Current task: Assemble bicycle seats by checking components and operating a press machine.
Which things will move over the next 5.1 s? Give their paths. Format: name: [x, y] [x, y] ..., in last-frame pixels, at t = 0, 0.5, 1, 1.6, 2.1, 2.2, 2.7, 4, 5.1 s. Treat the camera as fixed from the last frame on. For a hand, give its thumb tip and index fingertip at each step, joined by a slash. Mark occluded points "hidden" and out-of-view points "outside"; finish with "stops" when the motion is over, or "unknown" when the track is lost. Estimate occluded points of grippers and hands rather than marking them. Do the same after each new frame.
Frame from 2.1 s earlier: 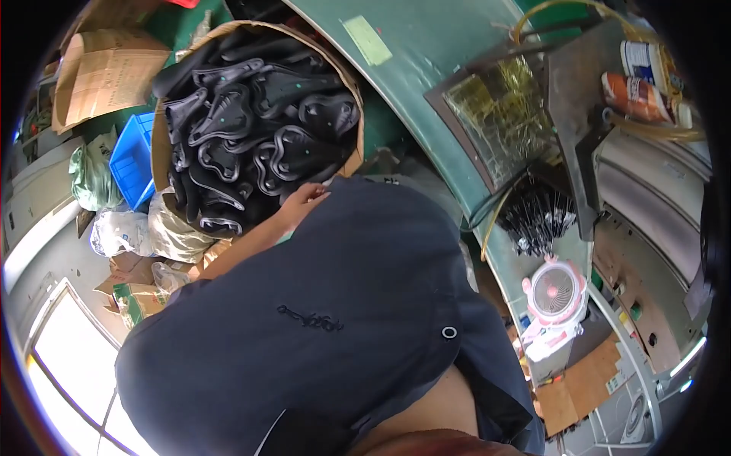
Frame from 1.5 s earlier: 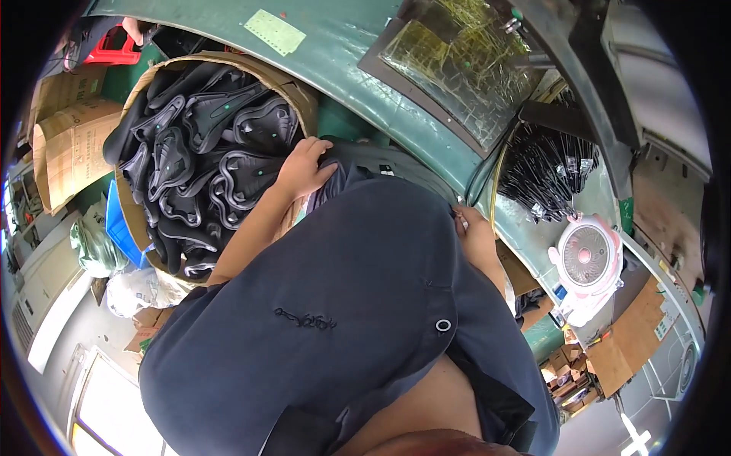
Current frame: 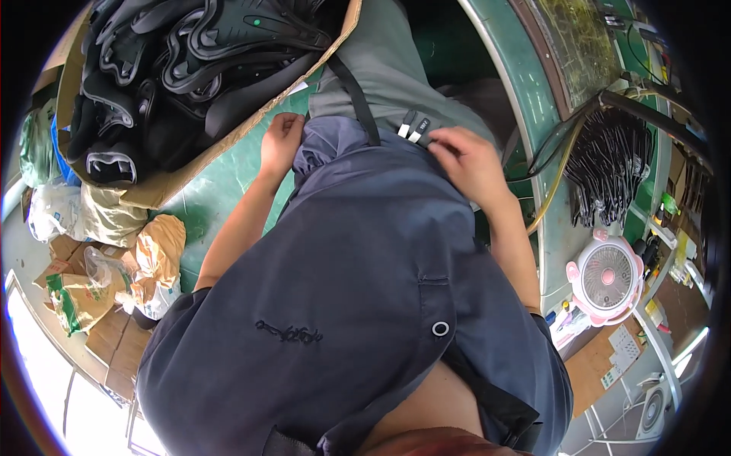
black bicycle saddle: hidden hidden hidden hidden hidden hidden outside outside [512, 30]
black metal saddle rail: hidden hidden hidden hidden hidden hidden hidden [606, 145] [533, 46]
left hand: [300, 120]/[297, 120] [357, 146]/[353, 144] [326, 98]/[321, 106] [286, 64]/[287, 67] outside outside outside outside outside
right hand: [433, 147]/[434, 135] [422, 149]/[426, 146] [498, 95]/[502, 87] [501, 81]/[503, 75] [624, 277]/[631, 283] [635, 300]/[640, 311] [624, 303]/[619, 310] [594, 167]/[619, 162] [548, 61]/[555, 42]

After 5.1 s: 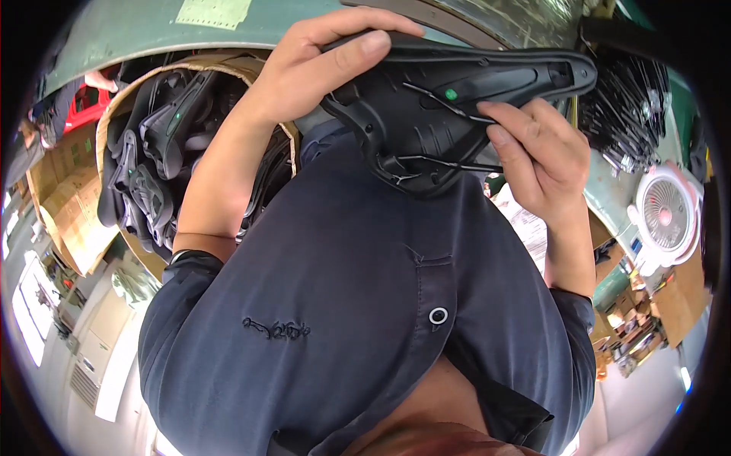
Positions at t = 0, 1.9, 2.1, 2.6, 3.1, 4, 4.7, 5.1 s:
black bicycle saddle: [440, 105] outside [468, 71] outside hidden hidden hidden hidden
black bicycle saddle: hidden hidden hidden hidden [178, 113] outside [371, 19] [404, 57]
black metal saddle rail: [463, 137] outside [492, 33] hidden hidden hidden hidden hidden
black metal saddle rail: hidden hidden hidden hidden hidden hidden [658, 130] [645, 148]
left hand: [387, 53]/[404, 39] outside [447, 32]/[478, 17] [156, 89]/[158, 86] [184, 137]/[169, 127] [407, 31]/[403, 10] outside [393, 24]/[396, 1]
right hand: [489, 130]/[484, 107] [570, 16]/outside [533, 92]/[579, 45] outside [565, 55]/[568, 33] [650, 150]/[648, 126] [673, 152]/[676, 145] [651, 176]/[647, 160]

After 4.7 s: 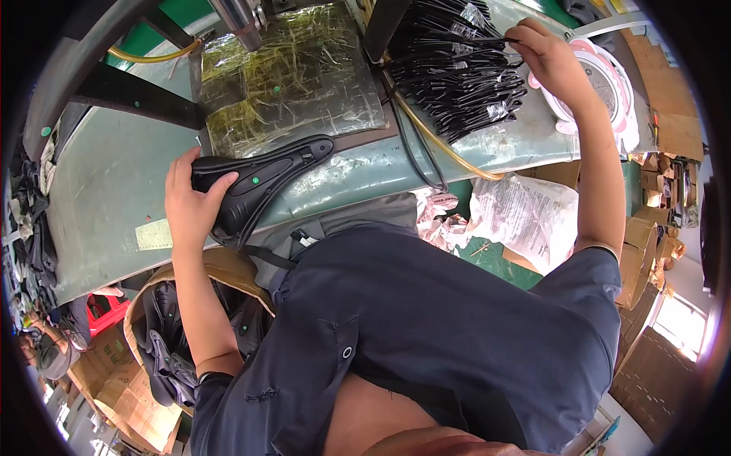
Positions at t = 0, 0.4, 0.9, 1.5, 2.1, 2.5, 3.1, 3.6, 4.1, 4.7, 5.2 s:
black bicycle saddle: [251, 185] [285, 200] [336, 213] [338, 232] [281, 142] [263, 89] [280, 94] [205, 254] [87, 74] hidden hidden
black bicycle saddle: hidden hidden hidden hidden hidden hidden hidden [167, 314] [167, 314] [213, 316] [197, 281]
black metal saddle rail: [485, 48] [477, 85] [341, 236] [326, 262] [275, 139] [265, 72] [273, 87] hidden hidden hidden hidden
left hand: [229, 174]/[197, 148] [245, 203]/[238, 182] [267, 226]/[276, 207] [280, 238]/[285, 215] [229, 163]/[233, 150] [265, 87]/[257, 103] [264, 94]/[231, 82] [168, 266]/[190, 249] [195, 316]/[184, 328] [228, 341]/[216, 325] [165, 283]/[160, 263]
right hand: [513, 44]/[508, 35] [503, 99]/[490, 90] [354, 213]/[338, 205] [331, 244]/[317, 239] [294, 151]/[303, 101] [286, 91]/[286, 68] [282, 81]/[308, 44] [261, 277]/[232, 237] [164, 195]/[161, 163] [508, 59]/[496, 33] [483, 73]/[455, 49]

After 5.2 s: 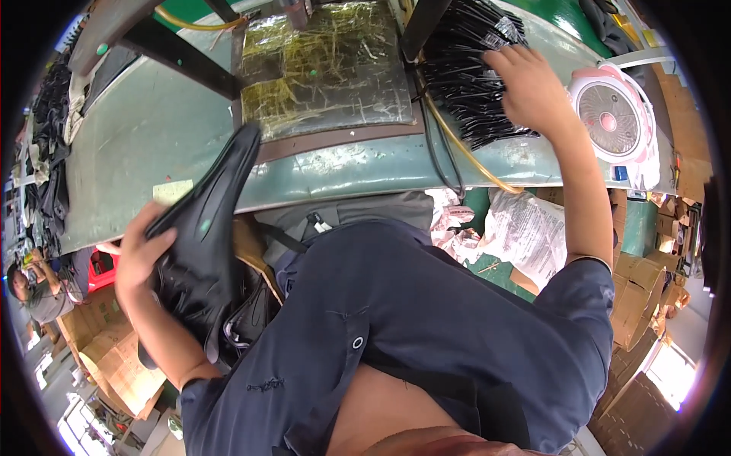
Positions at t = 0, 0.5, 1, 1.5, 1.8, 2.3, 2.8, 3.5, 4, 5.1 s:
black bicycle saddle: [203, 239] [287, 218] [293, 239] [275, 243] [284, 240] [320, 98] [315, 71] [312, 79] [178, 225] hidden
black metal saddle rail: hidden [396, 177] [342, 240] [333, 245] [327, 241] [319, 87] [309, 61] [314, 71] hidden hidden
left hand: [171, 237]/[170, 217] [255, 196]/[275, 177] [279, 219]/[296, 194] [285, 228]/[306, 194] [291, 217]/[301, 189] [295, 96]/[285, 91] [305, 78]/[294, 85] [296, 83]/[278, 59] [177, 244]/[192, 229] [143, 270]/[114, 254]
right hand: [514, 85]/[490, 57] [411, 171]/[387, 132] [356, 222]/[340, 212] [333, 233]/[324, 226] [323, 223]/[314, 214] [335, 99]/[345, 68] [327, 75]/[331, 55] [327, 58]/[347, 37] [249, 233]/[248, 209] [521, 80]/[513, 60]

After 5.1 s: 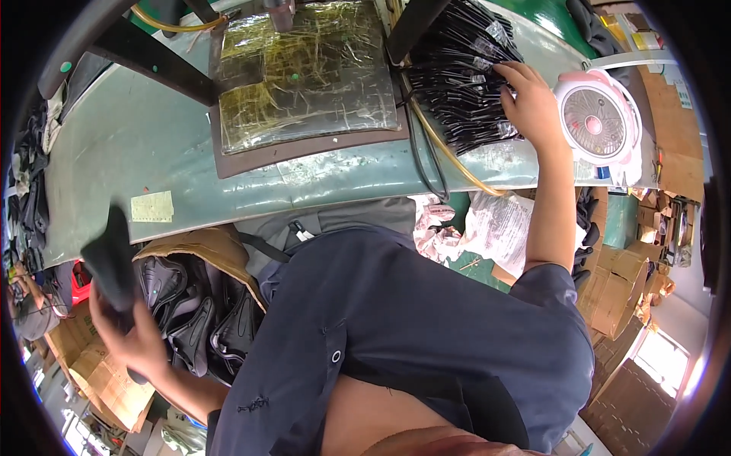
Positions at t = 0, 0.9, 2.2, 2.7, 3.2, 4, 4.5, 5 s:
black bicycle saddle: [113, 268] [241, 165] [290, 255] [286, 260] [293, 151] [289, 55] [300, 82] [142, 200]
black metal saddle rail: hidden hidden [335, 260] [323, 268] [295, 142] [286, 43] [300, 72] hidden
left hand: [128, 294]/[97, 280] [242, 212]/[219, 166] [275, 238]/[294, 206] [281, 250]/[308, 205] [246, 145]/[265, 133] [280, 65]/[267, 77] [280, 85]/[261, 64] [125, 251]/[139, 234]
right hand: [507, 86]/[500, 65] [457, 95]/[454, 69] [351, 241]/[330, 232] [335, 251]/[317, 244] [305, 161]/[323, 102] [300, 68]/[309, 48] [328, 65]/[332, 41] [220, 230]/[221, 202]

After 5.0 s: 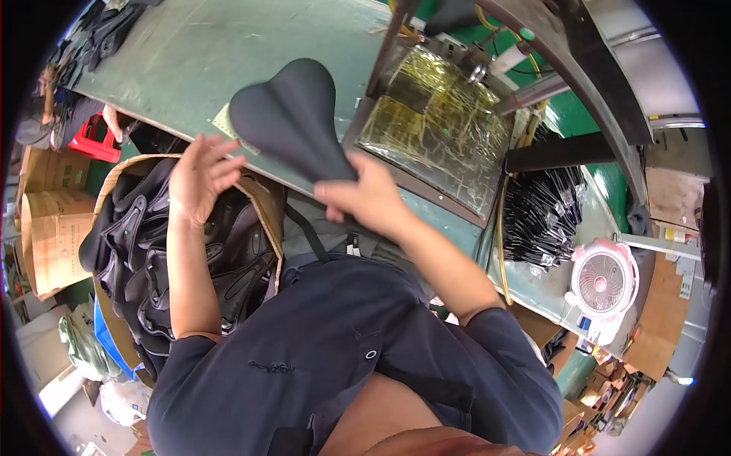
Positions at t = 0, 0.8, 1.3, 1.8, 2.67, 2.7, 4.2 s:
black bicycle saddle: [292, 116] outside outside hidden hidden hidden hidden
black bicycle saddle: hidden hidden hidden hidden [173, 228] [173, 227] [390, 217]
right hand: [316, 197]/[321, 174] [619, 373]/[658, 350] [631, 356]/[648, 331] [625, 293]/[631, 263] [566, 261]/[566, 248] [565, 260]/[565, 249] [467, 281]/[487, 235]

